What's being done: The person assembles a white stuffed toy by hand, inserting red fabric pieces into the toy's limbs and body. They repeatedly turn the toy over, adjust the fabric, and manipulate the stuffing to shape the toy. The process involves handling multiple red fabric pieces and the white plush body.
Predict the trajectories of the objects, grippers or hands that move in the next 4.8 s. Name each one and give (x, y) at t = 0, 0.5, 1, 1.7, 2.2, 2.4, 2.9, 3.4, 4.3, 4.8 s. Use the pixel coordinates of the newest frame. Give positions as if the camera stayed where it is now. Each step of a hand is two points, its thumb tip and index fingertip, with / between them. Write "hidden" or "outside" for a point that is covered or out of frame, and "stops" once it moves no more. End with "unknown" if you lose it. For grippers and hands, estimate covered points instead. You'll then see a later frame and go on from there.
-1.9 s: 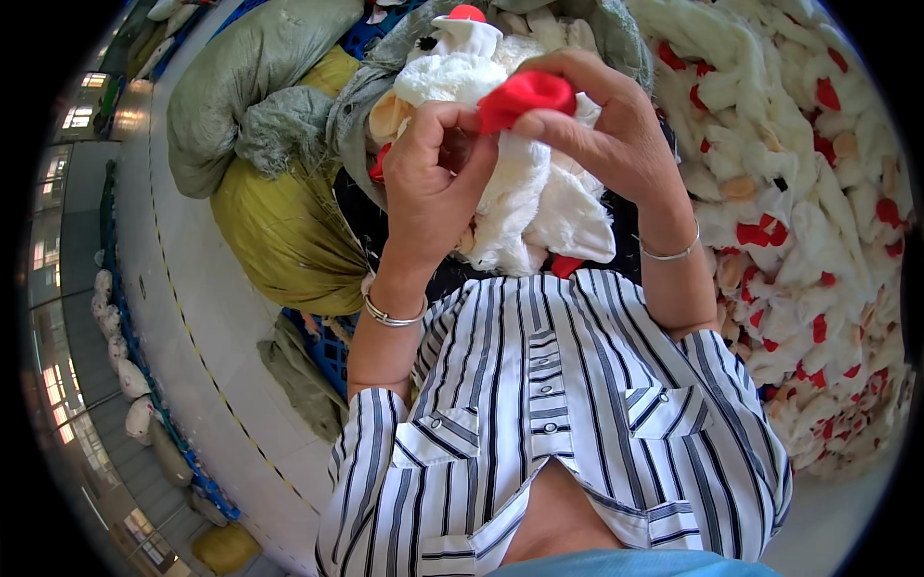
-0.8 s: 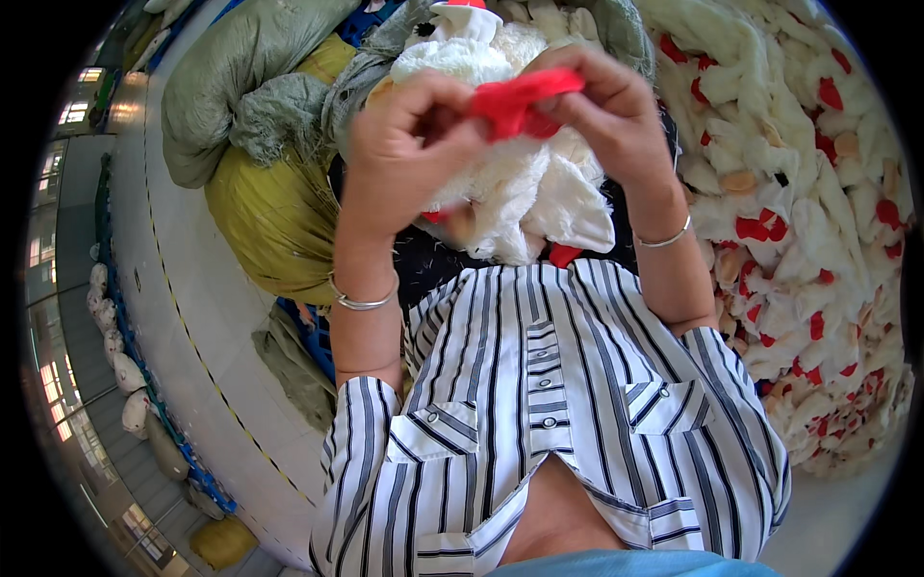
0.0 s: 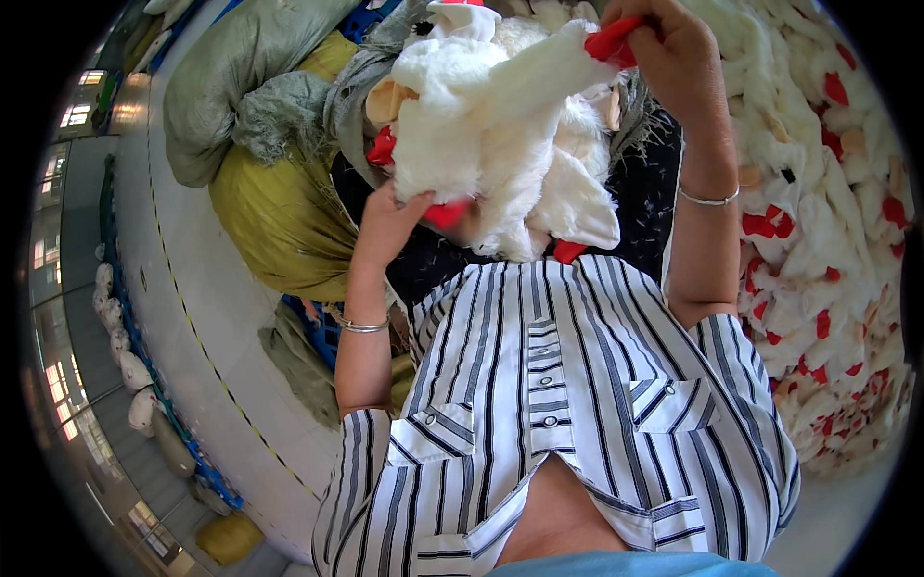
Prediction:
white plush lamb skin with red paws: (476, 123) (465, 113) (469, 90) (479, 86) (470, 91) (482, 112) (477, 127) (475, 128) (487, 92) (461, 120)
left hand: (431, 193)/(425, 176) (351, 100)/(380, 97) (390, 98)/(415, 97) (454, 150)/(428, 102) (430, 145)/(434, 125) (367, 122)/(373, 108) (412, 131)/(404, 115) (411, 124)/(399, 101) (426, 119)/(415, 111) (178, 178)/(188, 163)
right hand: (640, 32)/(623, 23) (492, 157)/(522, 142) (457, 138)/(467, 110) (476, 119)/(464, 97) (472, 149)/(475, 141) (526, 53)/(548, 64) (469, 110)/(466, 95) (501, 62)/(512, 67) (462, 132)/(457, 140) (705, 16)/(683, 19)

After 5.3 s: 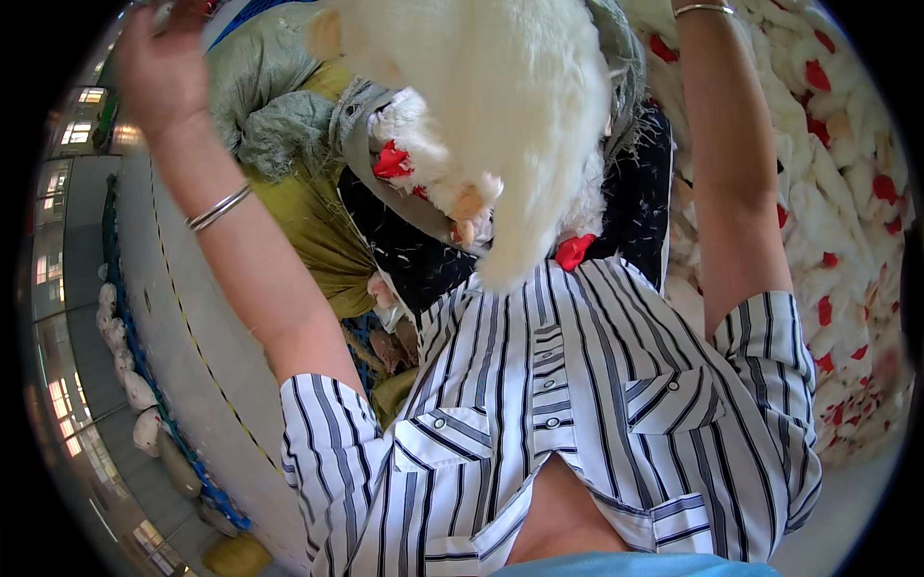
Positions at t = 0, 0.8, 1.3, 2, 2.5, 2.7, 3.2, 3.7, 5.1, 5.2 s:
white plush lamb skin with red paws: (498, 94) (489, 98) (483, 98) (483, 112) (479, 114) (476, 116) (457, 175) hidden hidden hidden
white plush lamb skin with red paws: hidden hidden hidden hidden hidden hidden (571, 114) (571, 114) (506, 166) (513, 170)

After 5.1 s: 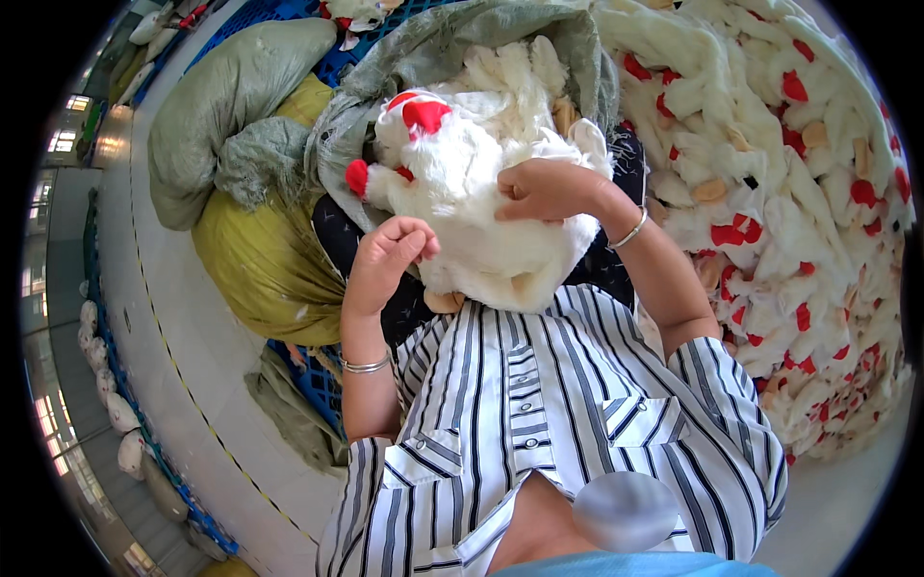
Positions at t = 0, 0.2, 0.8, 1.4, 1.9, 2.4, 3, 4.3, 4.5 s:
white plush lamb skin with red paws: (476, 202) (484, 207) (434, 187) (444, 227) (431, 229) (449, 252) (457, 251) (470, 238) (469, 234)
left hand: (422, 237)/(436, 235) (469, 258)/(479, 252) (384, 211)/(386, 187) (407, 260)/(400, 216) (381, 217)/(389, 197) (391, 264)/(391, 208) (359, 212)/(357, 167) (255, 259)/(261, 267) (268, 253)/(273, 260)
right hand: (502, 194)/(518, 180) (487, 160)/(509, 160) (440, 184)/(450, 168) (458, 169)/(438, 154) (435, 218)/(423, 204) (439, 173)/(427, 165) (474, 138)/(456, 113) (578, 60)/(561, 67) (565, 69)/(541, 80)

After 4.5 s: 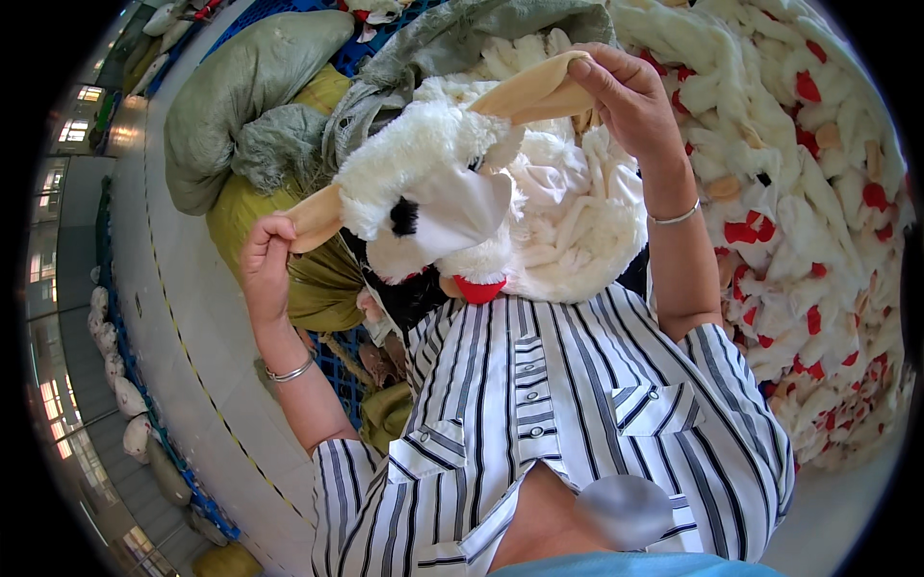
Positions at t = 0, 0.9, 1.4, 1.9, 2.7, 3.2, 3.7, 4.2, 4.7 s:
white plush lamb skin with red paws: (484, 209) (487, 212) (479, 221) (473, 215) (456, 210) (458, 201) (463, 179) stops
left hand: (283, 229)/(288, 236) (443, 177)/(442, 165) (401, 152)/(421, 154) (416, 178)/(433, 181) (354, 149)/(380, 141) (372, 153)/(398, 140) (374, 130)/(374, 121) (379, 102)/(370, 96) (397, 123)/(396, 120)
right hand: (580, 55)/(557, 66) (477, 78)/(478, 63) (441, 203)/(441, 192) (447, 220)/(450, 195) (478, 179)/(482, 186) (474, 170)/(469, 177) (516, 126)/(513, 165) (474, 82)/(460, 93) (508, 190)/(491, 161)

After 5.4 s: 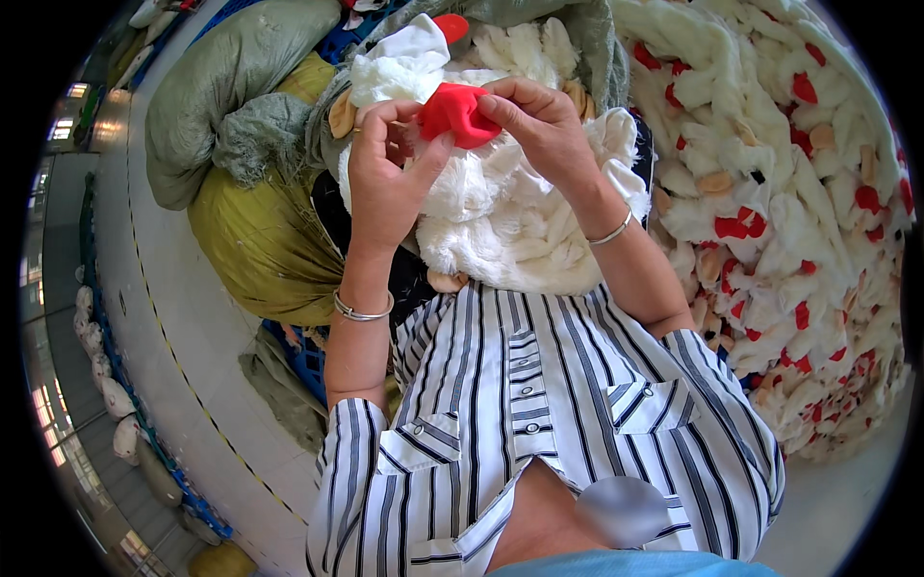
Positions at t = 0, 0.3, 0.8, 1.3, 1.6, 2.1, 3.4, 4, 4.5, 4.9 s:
white plush lamb skin with red paws: (469, 180) (468, 181) (473, 183) (468, 188) (467, 186) (469, 185) (468, 144) (462, 165) stops
left hand: (454, 140)/(430, 126) (448, 136)/(428, 132) (439, 135)/(438, 123) (431, 140)/(440, 119) (438, 141)/(446, 117) (427, 136)/(440, 112) (350, 181)/(354, 181) (315, 102)/(333, 99) (361, 94)/(356, 79) (350, 87)/(344, 75)
right hand: (484, 104)/(472, 103) (478, 107)/(487, 96) (472, 110)/(475, 99) (457, 143)/(455, 125) (455, 142)/(450, 135) (464, 116)/(457, 111) outside (426, 100)/(431, 81) (405, 86)/(404, 69) (402, 75)/(401, 57)

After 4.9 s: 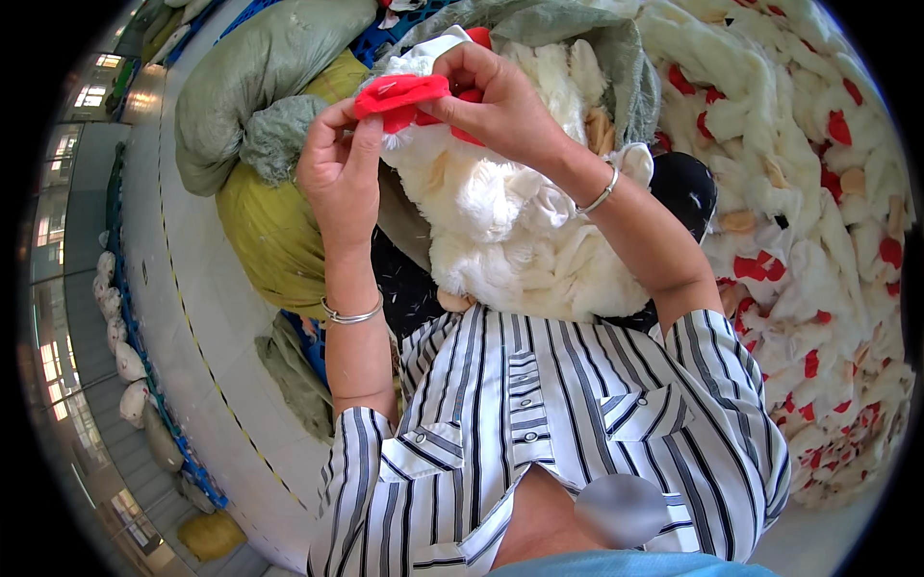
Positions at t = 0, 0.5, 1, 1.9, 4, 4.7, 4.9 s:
white plush lamb skin with red paws: (481, 195) (483, 195) (483, 191) (479, 187) (446, 143) (470, 181) (470, 185)
left hand: (373, 117)/(368, 103) (384, 102)/(372, 87) (396, 110)/(391, 94) (369, 114)/(359, 98) (106, 85)/(121, 56) (459, 262)/(463, 249) (416, 244)/(423, 238)
right hand: (426, 105)/(426, 85) (431, 106)/(423, 92) (432, 109)/(411, 94) (452, 94)/(458, 85) unknown

